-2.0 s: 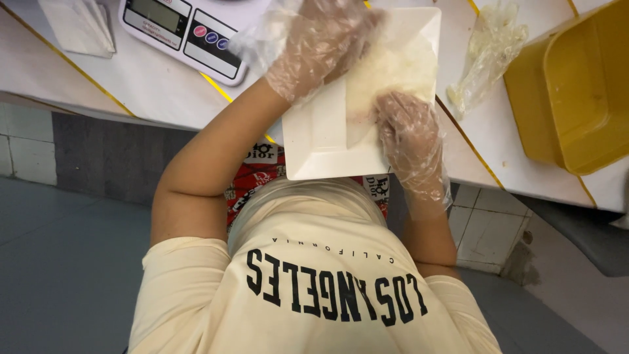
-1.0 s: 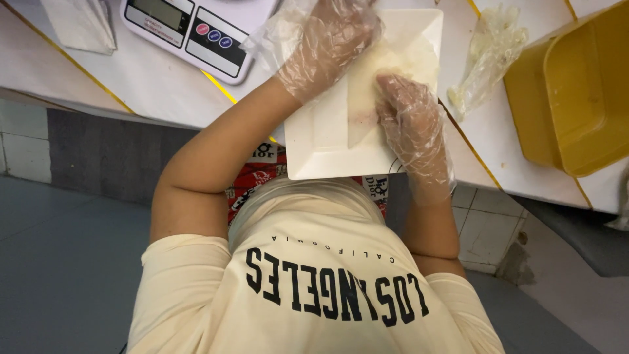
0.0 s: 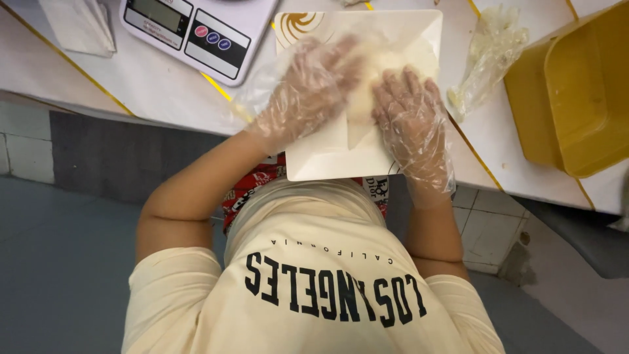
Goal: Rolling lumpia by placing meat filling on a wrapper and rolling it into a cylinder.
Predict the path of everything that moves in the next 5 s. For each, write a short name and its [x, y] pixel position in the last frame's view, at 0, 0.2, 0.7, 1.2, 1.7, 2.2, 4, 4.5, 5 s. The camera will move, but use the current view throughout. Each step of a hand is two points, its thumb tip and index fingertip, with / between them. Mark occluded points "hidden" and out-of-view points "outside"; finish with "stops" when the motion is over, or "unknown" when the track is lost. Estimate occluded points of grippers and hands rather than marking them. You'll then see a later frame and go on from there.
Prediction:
lumpia wrapper with meat filling: [374, 74] [370, 71] [381, 67] [400, 94] [398, 99] [388, 95] [376, 83] [378, 86] [374, 92]
left hand: [306, 43]/[341, 35] [312, 47]/[319, 28] [318, 60]/[323, 61] [429, 25]/[435, 25] [418, 25]/[414, 22] [394, 58]/[391, 45] [357, 57]/[357, 65] [343, 43]/[362, 50] [360, 79]/[384, 61]
right hand: [382, 102]/[378, 80] [376, 104]/[380, 74] [368, 120]/[375, 83] [472, 106]/[483, 89] [445, 112]/[456, 93] [411, 103]/[417, 91] [382, 111]/[383, 109] [381, 115]/[381, 112] [380, 117]/[382, 101]

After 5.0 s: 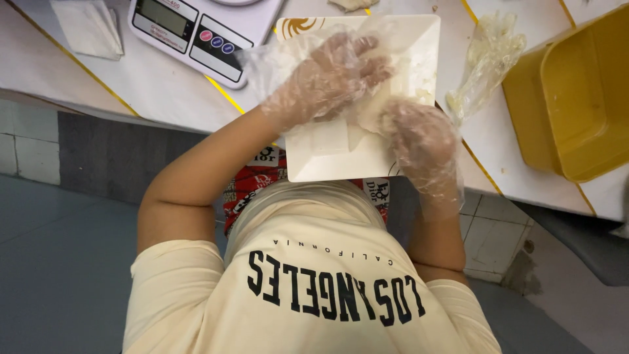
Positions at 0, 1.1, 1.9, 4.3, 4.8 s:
lumpia wrapper with meat filling: [375, 96] [367, 82] [364, 82] [355, 98] [348, 105]
left hand: [362, 84]/[385, 67] [348, 132]/[355, 127] [355, 122]/[343, 126] [307, 96]/[327, 79] [304, 97]/[317, 98]
right hand: [382, 121]/[383, 106] [389, 127]/[372, 116] [379, 133]/[373, 127] outside [421, 65]/[389, 56]

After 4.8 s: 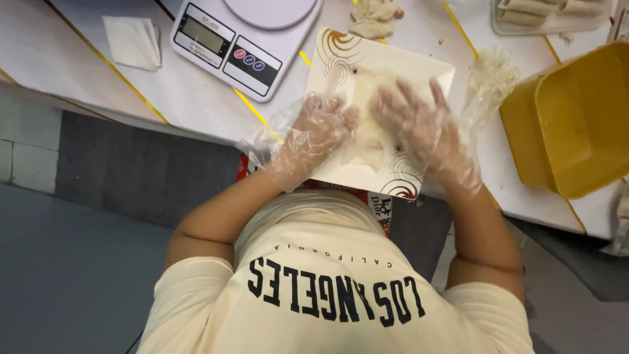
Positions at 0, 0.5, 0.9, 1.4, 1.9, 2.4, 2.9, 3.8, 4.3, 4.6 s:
lumpia wrapper with meat filling: [368, 116] [374, 113] [373, 110] [373, 105] [371, 105] [372, 106] [372, 105] [373, 101] stops
left hand: [327, 108]/[338, 109] [345, 133]/[344, 134] [345, 144]/[343, 148] [356, 139]/[349, 136] [367, 139]/[360, 137] [370, 131]/[362, 129] [359, 123]/[351, 118] [352, 138]/[344, 139] [355, 129]/[348, 127] [353, 130]/[349, 130]
right hand: [437, 82]/[406, 73] [407, 142]/[380, 123] [381, 156]/[373, 146] [382, 147]/[379, 142] [384, 137]/[387, 139] [404, 120]/[406, 116] [378, 141]/[380, 143] [376, 135]/[377, 132] [376, 129]/[377, 128] [375, 127]/[373, 128]

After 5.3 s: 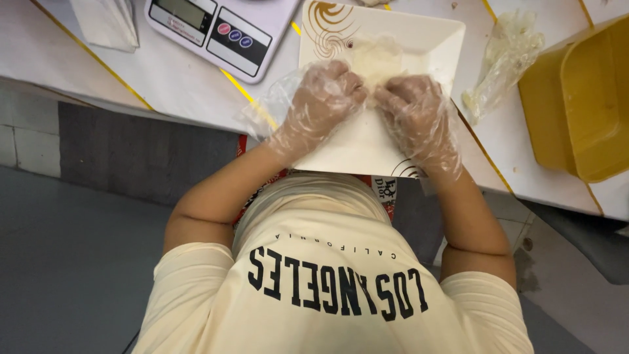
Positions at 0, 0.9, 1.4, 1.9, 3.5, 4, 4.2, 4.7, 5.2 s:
lumpia wrapper with meat filling: [374, 71] [378, 63] [379, 62] [377, 76] [379, 72] [372, 92] [375, 81] [385, 92] [382, 104]
white square plate with swirl pattern: [374, 89] [374, 89] [374, 89] [372, 109] [368, 119] stops
left hand: [322, 78]/[327, 77] [332, 55]/[333, 59] [330, 32]/[341, 47] [351, 72]/[344, 67] [345, 56]/[350, 57] [349, 81]/[344, 82] [330, 59]/[333, 61] [379, 95]/[381, 82] [375, 120]/[376, 91]
right hand: [380, 97]/[382, 92] [382, 84]/[386, 77] [389, 76]/[388, 68] [380, 90]/[385, 83] [389, 71]/[389, 66] [386, 87]/[382, 84] [383, 82]/[386, 66] [398, 98]/[398, 84] [397, 116]/[400, 95]

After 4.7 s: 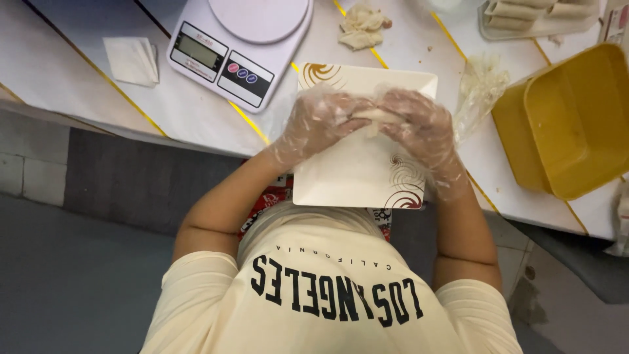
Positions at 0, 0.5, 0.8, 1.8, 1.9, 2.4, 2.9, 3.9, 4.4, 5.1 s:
lumpia wrapper with meat filling: [374, 115] [370, 123] [368, 131] [361, 128] [365, 129] [389, 143] [421, 143] outside outside outside
rolled lumpia: [573, 11] [573, 11] [573, 11] [573, 11] [573, 11] [573, 11] [573, 11] [573, 11] [573, 11] [550, 18]
left hand: [368, 117]/[369, 106] [365, 137]/[365, 112] [335, 117]/[350, 111] [351, 140]/[353, 130] [352, 139]/[352, 138] [374, 152]/[377, 142] [403, 145]/[408, 134] [324, 16]/outside [313, 20]/outside [309, 20]/outside
right hand: [386, 120]/[384, 108] [384, 133]/[386, 116] [377, 138]/[382, 122] [365, 141]/[368, 130] [368, 143]/[372, 132] [401, 155]/[404, 141] [440, 160]/[446, 145] outside outside [548, 27]/[553, 30]

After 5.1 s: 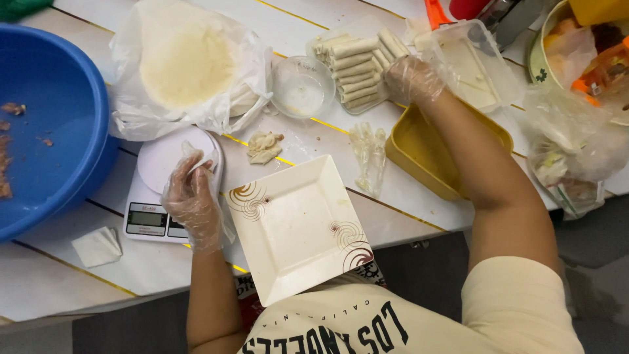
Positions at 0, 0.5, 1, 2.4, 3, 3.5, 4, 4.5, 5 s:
left hand: [197, 171]/[197, 157] [199, 168]/[199, 157] [200, 166]/[200, 155] [2, 247]/outside [8, 245]/outside outside outside outside outside
right hand: [396, 85]/[402, 85] [397, 73]/[394, 61] [384, 43]/[380, 39] [226, 105]/[218, 104] [178, 80]/[181, 79] [178, 71]/[188, 77] [191, 85]/[186, 79] [183, 67]/[197, 47] [216, 55]/[216, 26]

